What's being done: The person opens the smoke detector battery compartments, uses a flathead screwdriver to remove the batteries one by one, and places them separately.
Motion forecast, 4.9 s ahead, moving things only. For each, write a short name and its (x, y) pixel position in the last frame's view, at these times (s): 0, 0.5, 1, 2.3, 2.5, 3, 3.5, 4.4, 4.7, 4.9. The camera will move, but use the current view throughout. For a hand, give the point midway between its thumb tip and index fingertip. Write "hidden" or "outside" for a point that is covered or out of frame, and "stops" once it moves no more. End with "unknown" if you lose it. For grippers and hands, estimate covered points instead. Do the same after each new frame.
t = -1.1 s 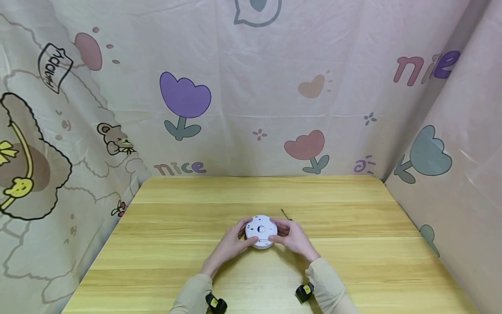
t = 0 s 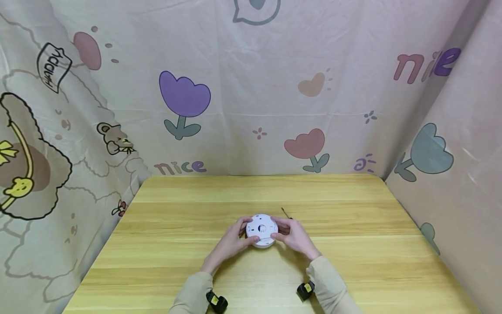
white oblong cover plate: (262, 229) (262, 229) (262, 229) (262, 229) (262, 230) (262, 230) (263, 230) (266, 227) (270, 226) (275, 224)

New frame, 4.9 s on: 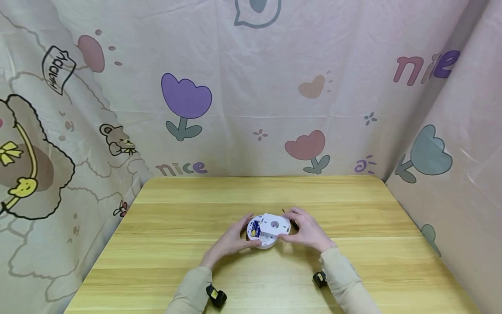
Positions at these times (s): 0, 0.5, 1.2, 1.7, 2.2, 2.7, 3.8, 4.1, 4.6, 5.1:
white oblong cover plate: (275, 225) (286, 219) (301, 213) (310, 211) (315, 211) (318, 212) stops
right hand: (276, 230) (288, 225) (304, 219) (312, 217) (318, 216) (320, 218) (323, 217) stops

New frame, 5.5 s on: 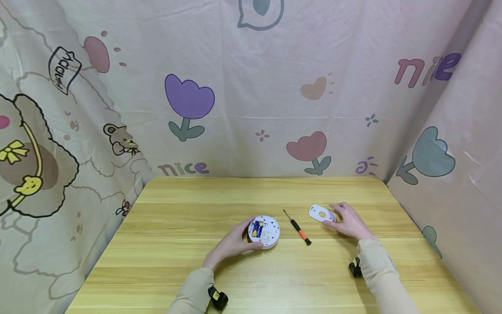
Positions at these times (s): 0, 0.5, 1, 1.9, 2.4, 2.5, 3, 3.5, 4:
right hand: (323, 216) (319, 223) (310, 232) (297, 235) (295, 236) (296, 236) (297, 236) (298, 233) (298, 227)

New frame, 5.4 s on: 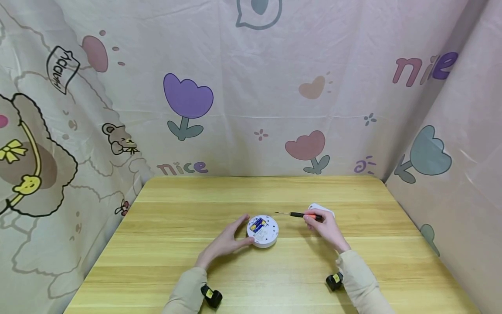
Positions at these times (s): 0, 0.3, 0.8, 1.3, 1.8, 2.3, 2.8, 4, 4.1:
black and orange screwdriver: (300, 215) (300, 214) (297, 214) (294, 217) (289, 217) (284, 215) (279, 215) stops
right hand: (299, 218) (300, 217) (296, 215) (292, 218) (286, 219) (280, 217) (276, 217) (277, 214) (279, 214)

